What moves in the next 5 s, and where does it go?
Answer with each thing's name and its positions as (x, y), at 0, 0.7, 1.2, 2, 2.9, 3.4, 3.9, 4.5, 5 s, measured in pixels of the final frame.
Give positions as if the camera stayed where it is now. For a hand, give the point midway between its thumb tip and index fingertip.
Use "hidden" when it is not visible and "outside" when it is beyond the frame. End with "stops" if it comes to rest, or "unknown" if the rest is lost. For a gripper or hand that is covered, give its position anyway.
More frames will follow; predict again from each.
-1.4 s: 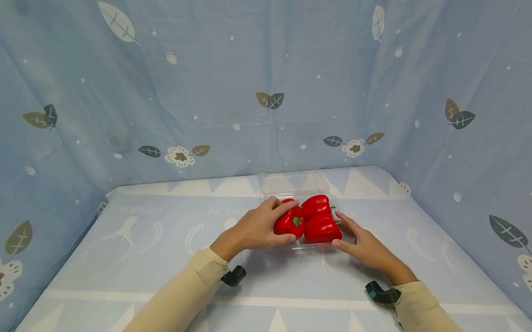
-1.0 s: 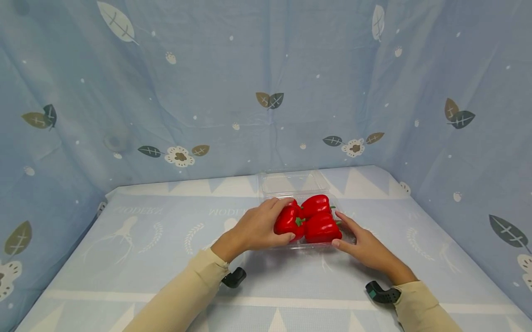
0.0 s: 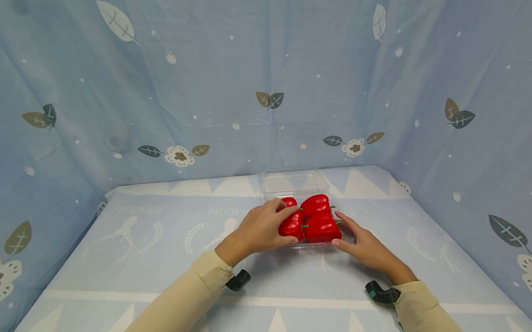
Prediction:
left hand: (296, 226) (296, 227) (292, 224) (292, 231) (287, 228) (287, 227) (287, 227) (275, 216) (258, 198)

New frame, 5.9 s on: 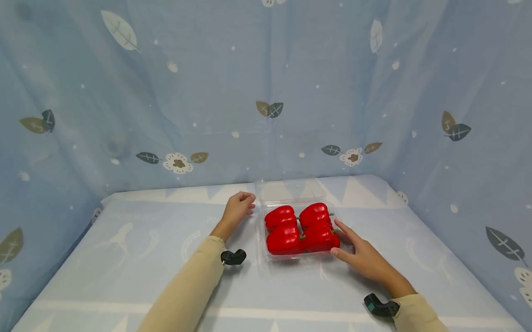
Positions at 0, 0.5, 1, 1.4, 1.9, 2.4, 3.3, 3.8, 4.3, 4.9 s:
clear plastic clamshell container: (298, 229) (298, 229) (298, 227) (297, 217) (297, 211) (296, 210) (298, 219) (301, 225) stops
left hand: (252, 196) (254, 194) (258, 195) (257, 190) (259, 185) (258, 182) (260, 185) (266, 201) (270, 221) (269, 230)
right hand: (331, 236) (330, 236) (330, 237) (329, 236) (329, 237) (329, 237) (328, 236) (328, 236) (334, 235) (344, 232)

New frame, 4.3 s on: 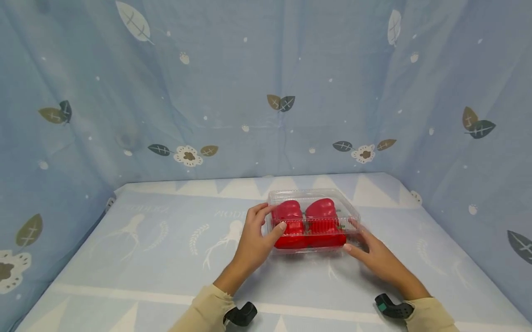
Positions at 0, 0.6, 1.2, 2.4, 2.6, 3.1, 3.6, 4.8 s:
left hand: (279, 216) (278, 225) (277, 228) (270, 234) stops

